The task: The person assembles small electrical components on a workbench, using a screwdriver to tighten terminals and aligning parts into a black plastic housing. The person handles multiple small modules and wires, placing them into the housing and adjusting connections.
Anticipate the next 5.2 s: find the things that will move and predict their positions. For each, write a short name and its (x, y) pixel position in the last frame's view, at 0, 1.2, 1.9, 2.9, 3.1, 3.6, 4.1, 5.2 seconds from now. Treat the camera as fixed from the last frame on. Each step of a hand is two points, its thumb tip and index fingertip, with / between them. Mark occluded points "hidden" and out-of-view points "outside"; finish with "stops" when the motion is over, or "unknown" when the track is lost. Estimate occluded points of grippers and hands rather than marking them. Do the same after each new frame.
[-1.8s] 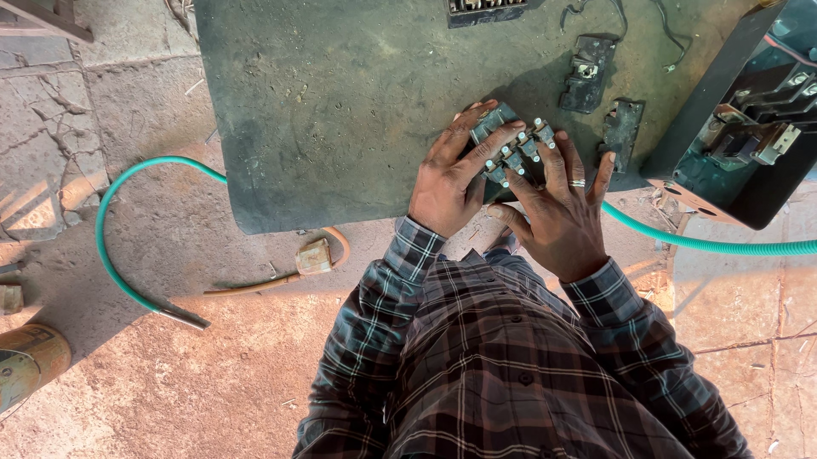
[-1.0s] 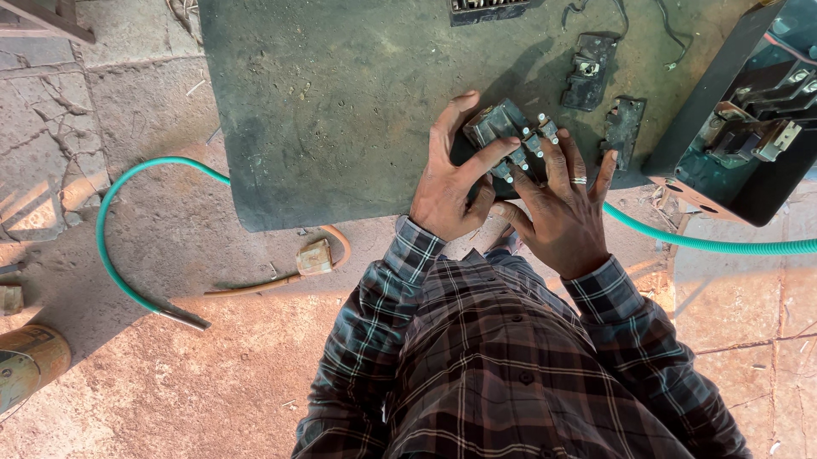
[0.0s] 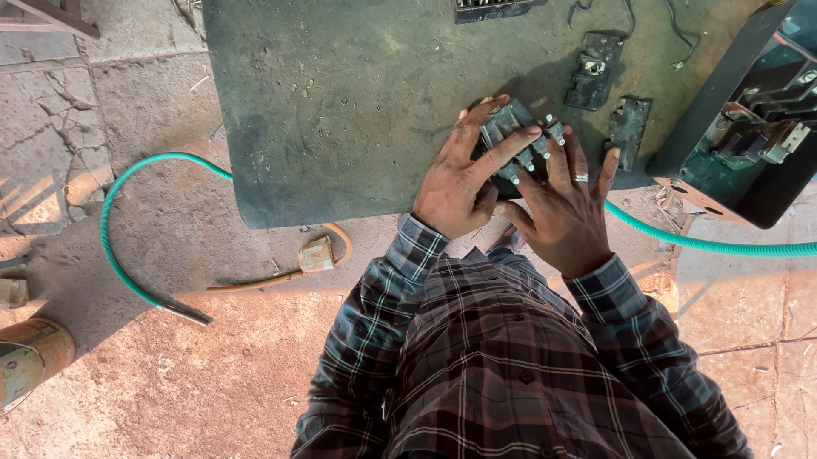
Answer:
black contact carrier block with four metal contacts: (520, 139) (508, 133) (507, 126) (520, 111) (521, 110) (532, 105) (527, 111) (532, 118)
left hand: (480, 180)/(527, 124) (463, 138)/(502, 98) (467, 137)/(512, 96) (469, 130)/(523, 87) (472, 129)/(528, 86) (469, 135)/(532, 86) (472, 135)/(530, 90) (471, 140)/(536, 95)
right hand: (497, 202)/(511, 168) (484, 202)/(500, 157) (482, 204)/(500, 141) (487, 179)/(504, 142) (486, 189)/(503, 136) (490, 187)/(509, 139) (491, 185)/(512, 143) (487, 206)/(510, 146)

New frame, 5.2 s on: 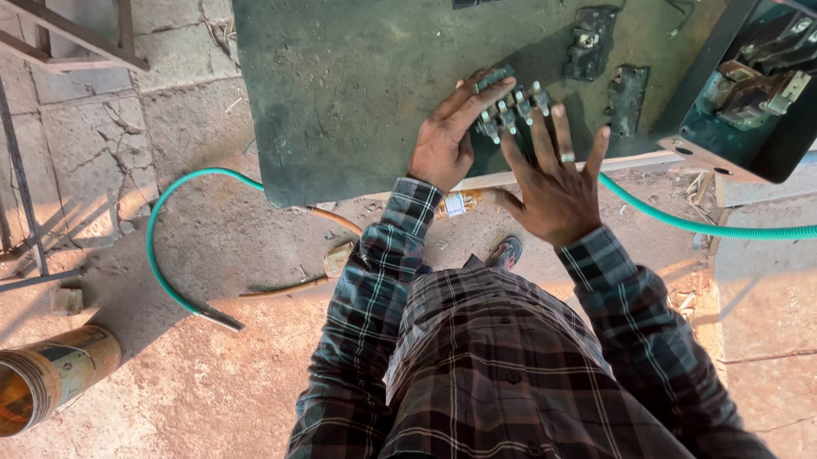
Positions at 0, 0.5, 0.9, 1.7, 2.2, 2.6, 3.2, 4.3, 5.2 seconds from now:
left hand: (457, 129)/(505, 80) (456, 130)/(506, 78) (460, 135)/(508, 81) (462, 143)/(507, 87) (461, 144)/(503, 91) stops

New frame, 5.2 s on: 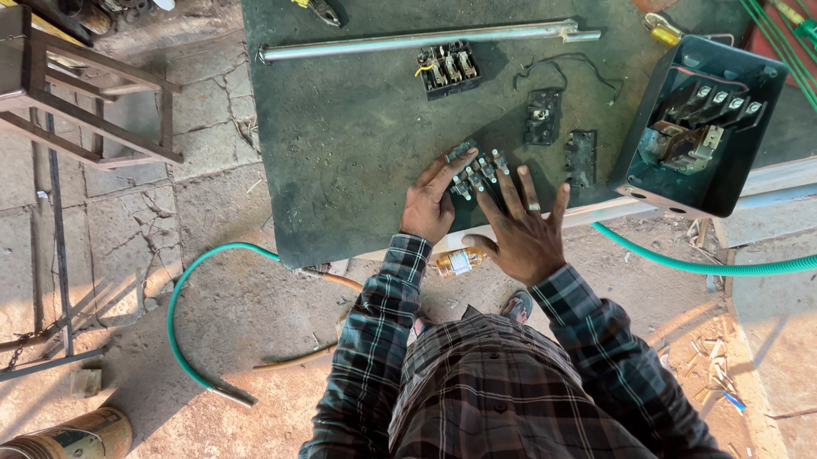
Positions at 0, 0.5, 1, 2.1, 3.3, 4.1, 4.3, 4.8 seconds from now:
thin dark abrasive strip: hidden (494, 195) (492, 193) hidden hidden (509, 178) (505, 178) hidden
right hand: (463, 239)/(479, 195) (464, 239)/(478, 192) (463, 239)/(479, 194) (463, 227)/(481, 189) (468, 222)/(486, 186) (512, 209)/(511, 184) (509, 205)/(507, 177) (480, 211)/(490, 194)

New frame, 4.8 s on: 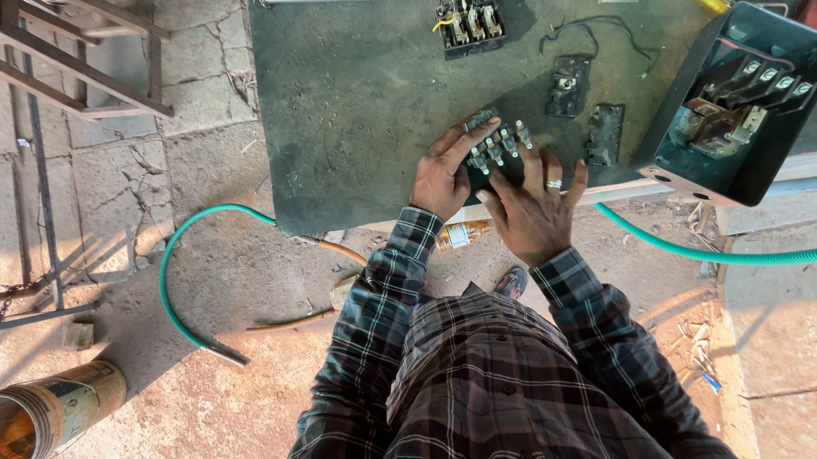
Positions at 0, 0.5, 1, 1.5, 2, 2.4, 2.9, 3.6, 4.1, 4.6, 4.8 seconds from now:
black contact carrier block with four metal contacts: (494, 139) (502, 145) (505, 143) (502, 143) (500, 147) (503, 156) (499, 158) (498, 153) (496, 147) (499, 152) (498, 157)
thin dark abrasive strip: hidden hidden hidden (508, 177) (544, 210) (539, 207) (511, 179) hidden hidden hidden hidden
left hand: (454, 167)/(494, 119) (459, 169)/(500, 123) (460, 169)/(503, 128) (456, 164)/(500, 120) (466, 169)/(498, 128) (473, 170)/(500, 135) (470, 174)/(495, 135) (479, 168)/(492, 132) (474, 166)/(490, 128) stops
right hand: (487, 199)/(498, 181) (486, 197)/(500, 172) (488, 191)/(506, 179) (494, 199)/(496, 178) (540, 227)/(550, 208) (543, 212)/(549, 207) (501, 181)/(514, 180) (503, 176)/(519, 160) (502, 173)/(511, 159) (505, 174)/(519, 149) (498, 172)/(511, 166)

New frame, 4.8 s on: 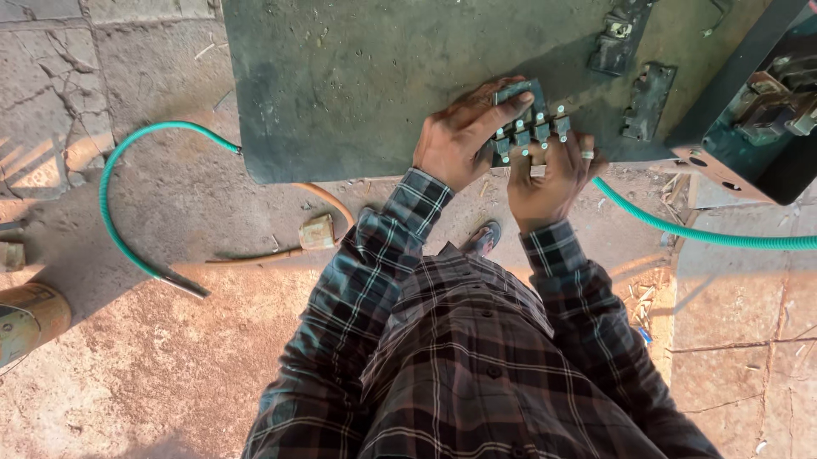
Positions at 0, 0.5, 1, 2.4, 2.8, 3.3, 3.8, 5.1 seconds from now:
black contact carrier block with four metal contacts: (527, 120) (528, 118) (541, 114) (560, 80) (557, 87) (554, 87) (561, 79) (551, 89)
thin dark abrasive strip: hidden hidden (564, 200) (542, 153) (541, 166) (543, 165) (551, 155) (567, 171)
left hand: (493, 126)/(528, 82) (492, 127)/(526, 84) (496, 141)/(536, 62) (518, 113)/(522, 52) (518, 114)/(520, 54) (517, 118)/(516, 59) (520, 119)/(515, 60) (514, 123)/(509, 66)
right hand: (517, 138)/(534, 133) (514, 150)/(529, 166) (577, 152)/(583, 156) (553, 96)/(561, 87) (550, 102)/(564, 87) (549, 102)/(558, 89) (551, 107)/(559, 96) (567, 123)/(562, 124)

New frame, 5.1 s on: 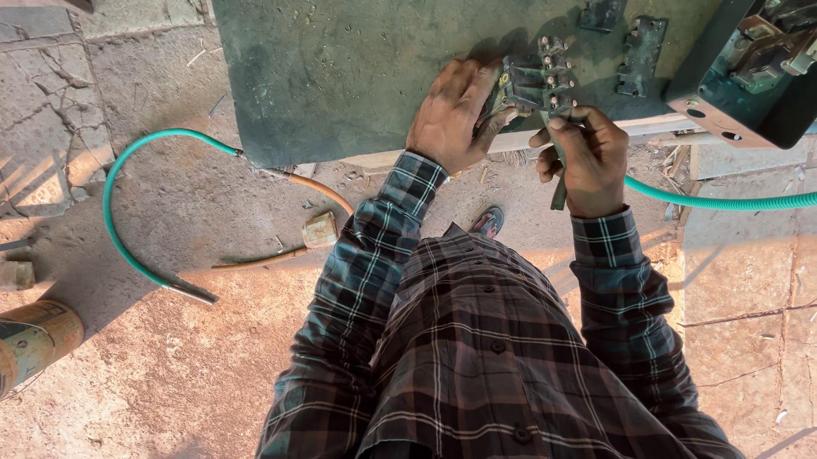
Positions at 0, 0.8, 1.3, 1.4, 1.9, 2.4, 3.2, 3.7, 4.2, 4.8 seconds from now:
thin dark abrasive strip: (559, 163) (527, 119) (531, 130) (527, 143) (530, 127) (532, 128) (531, 130) (535, 145) (561, 151) hidden
right hand: (556, 115)/(550, 117) (525, 134)/(519, 107) (498, 155)/(512, 105) (498, 160)/(521, 97) (500, 152)/(511, 101) (498, 152)/(508, 111) (498, 146)/(508, 110) (524, 144)/(532, 104) (544, 138)/(552, 115) (507, 148)/(529, 114)

